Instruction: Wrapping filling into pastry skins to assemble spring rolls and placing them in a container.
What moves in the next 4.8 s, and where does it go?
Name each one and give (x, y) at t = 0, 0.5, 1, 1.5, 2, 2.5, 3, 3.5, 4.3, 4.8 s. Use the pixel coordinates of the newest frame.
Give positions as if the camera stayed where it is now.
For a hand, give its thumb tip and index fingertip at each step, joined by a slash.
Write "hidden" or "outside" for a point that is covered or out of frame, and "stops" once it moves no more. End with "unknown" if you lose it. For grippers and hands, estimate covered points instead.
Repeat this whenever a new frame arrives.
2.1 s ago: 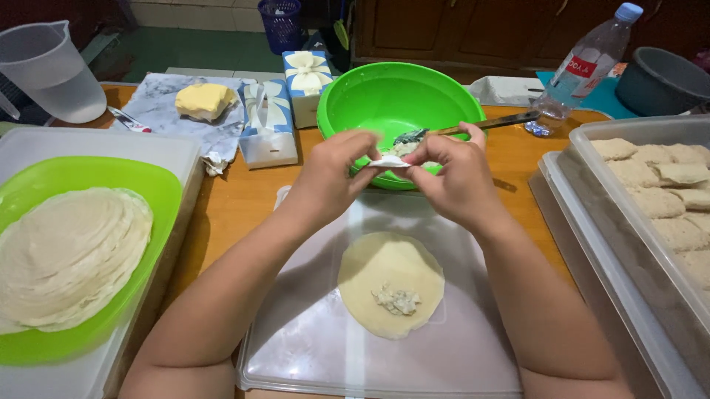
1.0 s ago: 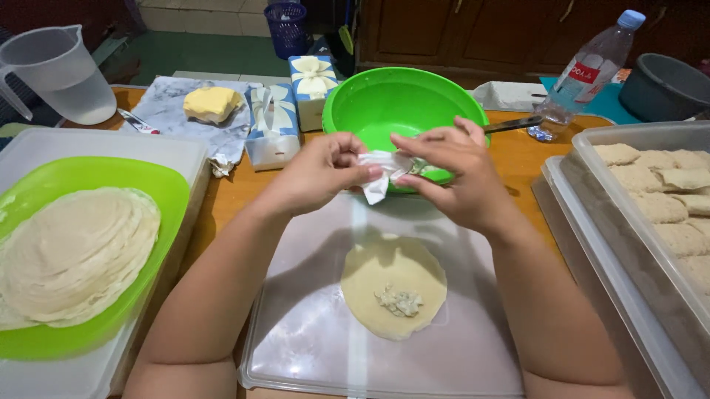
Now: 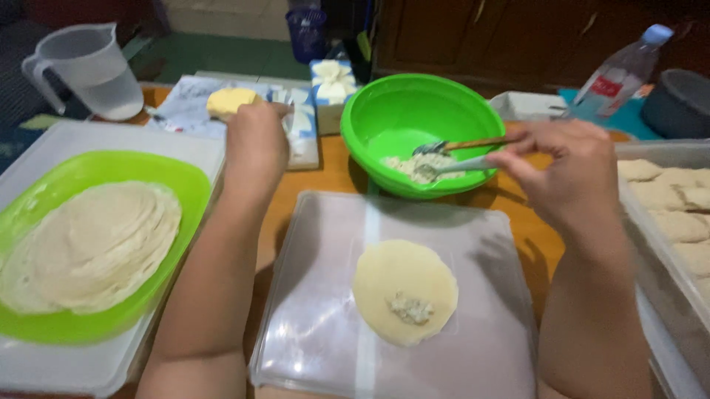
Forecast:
crumpled white tissue: (284, 167) (242, 189) stops
pastry skin with filling: (405, 292) (405, 292) (405, 292) (405, 292) (406, 286) (409, 283) (409, 273) (412, 270) (414, 269) (406, 266)
left hand: (277, 134)/(280, 131) (380, 144)/(372, 143) (428, 188)/(396, 103) (416, 237)/(391, 222) (394, 337)/(386, 328) (387, 334)/(391, 330) (391, 304)/(407, 289) (393, 286)/(405, 274) (390, 282)/(398, 273) (424, 348)/(413, 274)
right hand: (495, 154)/(511, 153) (519, 130)/(513, 126) (460, 150)/(493, 113) (439, 271)/(436, 266) (452, 338)/(439, 323) (448, 338)/(434, 323) (441, 302)/(435, 294) (438, 288)/(426, 276) (408, 329)/(407, 285) (429, 309)/(428, 262)

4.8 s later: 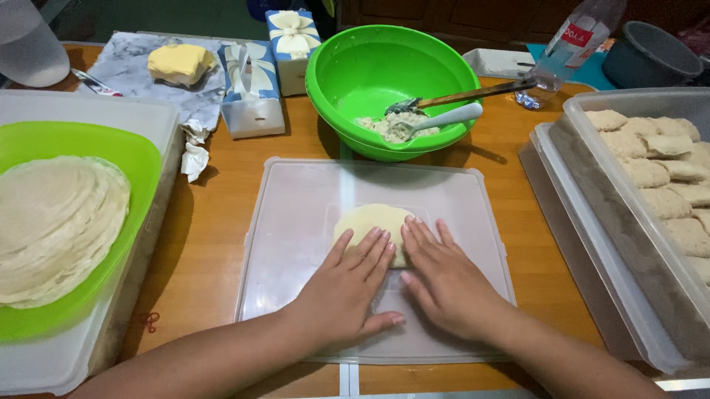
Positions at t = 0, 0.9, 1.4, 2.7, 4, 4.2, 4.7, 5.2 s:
pastry skin with filling: (379, 235) (395, 243) (390, 248) (381, 244) (372, 244) (372, 246) (372, 246) (371, 240)
left hand: (400, 316)/(387, 243) (387, 233)/(402, 213) (413, 229)/(423, 224) (404, 229)/(412, 222) (393, 242)/(397, 227) (394, 243)/(401, 224) (396, 238)/(411, 211) (357, 229)/(339, 209)
right hand: (404, 277)/(401, 230) (431, 255)/(439, 260) (431, 253)/(439, 249) (415, 259)/(429, 227) (408, 269)/(402, 255) (407, 275)/(401, 264) (405, 282)/(401, 262) (406, 285)/(395, 259)

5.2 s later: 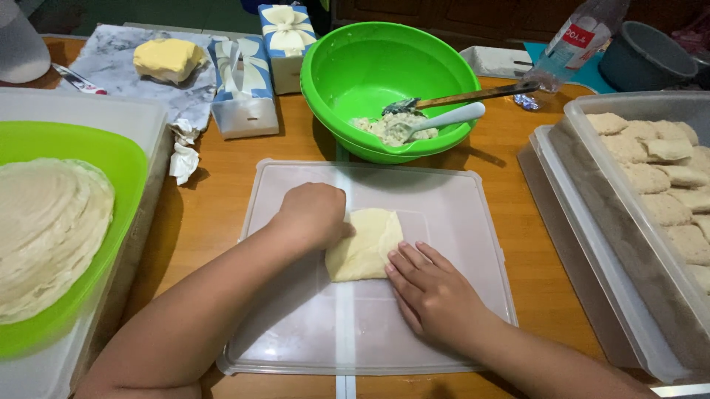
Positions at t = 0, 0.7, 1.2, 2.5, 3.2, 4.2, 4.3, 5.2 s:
pastry skin with filling: (365, 246) (366, 246) (367, 245) (383, 242) (392, 244) stops
left hand: (351, 234)/(332, 213) (348, 231)/(342, 222) (348, 237)/(350, 200) (364, 217)/(371, 216) (371, 226)/(378, 206) (370, 269)/(363, 258) (370, 257)/(371, 251) (368, 220)/(370, 216)
right hand: (401, 293)/(390, 266) (410, 286)/(393, 259) (401, 282)/(396, 270) (379, 278)/(375, 265) (390, 277)/(382, 266) (391, 287)/(388, 265) (386, 290)/(382, 271) (393, 286)/(378, 265)

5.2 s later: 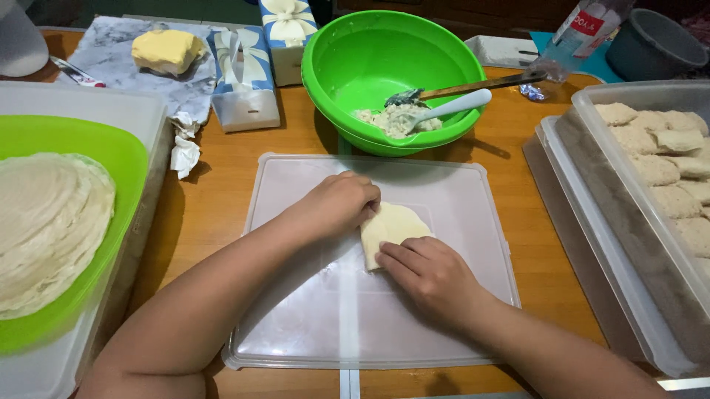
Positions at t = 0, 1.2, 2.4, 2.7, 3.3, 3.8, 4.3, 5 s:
left hand: (372, 211)/(373, 207) (369, 225)/(374, 220) (380, 208)/(395, 197) (383, 209)/(390, 202) (357, 260)/(378, 237) (382, 251)/(384, 240) (382, 252)/(381, 246) (384, 253)/(386, 252)
right hand: (397, 276)/(382, 256) (392, 278)/(383, 257) (400, 278)/(387, 254) (394, 281)/(385, 258) (391, 278)/(385, 258) (395, 271)/(396, 258) (419, 247)/(438, 245) (411, 266)/(410, 239)

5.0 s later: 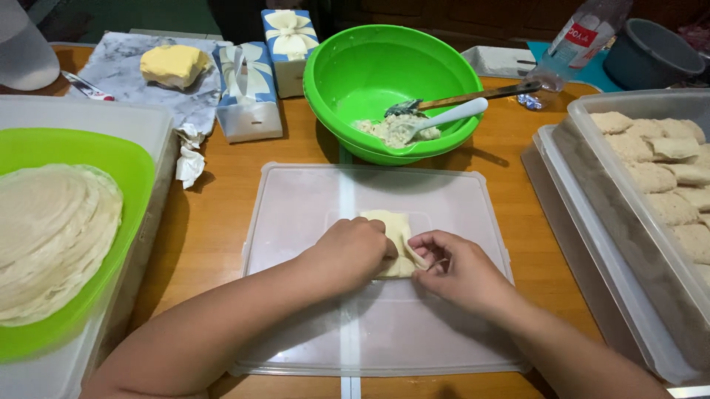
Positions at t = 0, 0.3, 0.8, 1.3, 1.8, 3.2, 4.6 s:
left hand: (386, 262)/(388, 261) (385, 265)/(388, 266) (380, 266)/(383, 267) (378, 271)/(382, 251) (381, 271)/(383, 232) (363, 275)/(376, 263) (383, 262)/(382, 235)
right hand: (413, 275)/(412, 248) (413, 266)/(411, 252) (413, 258)/(415, 243) (394, 286)/(400, 245) (406, 276)/(404, 265) (397, 289)/(392, 273) (400, 254)/(389, 242)

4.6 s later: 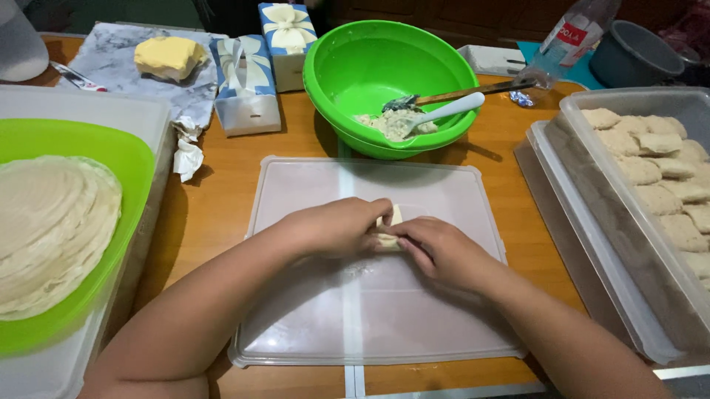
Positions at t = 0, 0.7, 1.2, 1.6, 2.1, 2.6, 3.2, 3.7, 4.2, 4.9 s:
pastry skin with filling: (388, 233) (384, 229) (388, 229) (386, 229) (385, 227) (383, 218) (379, 215) (383, 213) (385, 212) (381, 192)
left hand: (384, 253)/(383, 228) (371, 232)/(367, 228) (376, 236)/(377, 233) (364, 250)/(373, 239) (366, 249)/(379, 225) (369, 228)/(377, 204) (365, 210)/(364, 207) (365, 217)/(379, 208) (363, 225)/(376, 206) (370, 199)/(379, 181)
right hand: (401, 245)/(390, 234) (393, 222)/(385, 214) (394, 222)/(394, 219) (396, 264)/(387, 224) (393, 243)/(386, 221) (392, 223)/(385, 209) (388, 206)/(385, 204) (390, 204)/(389, 195) (393, 230)/(388, 206) (392, 191)/(389, 180)

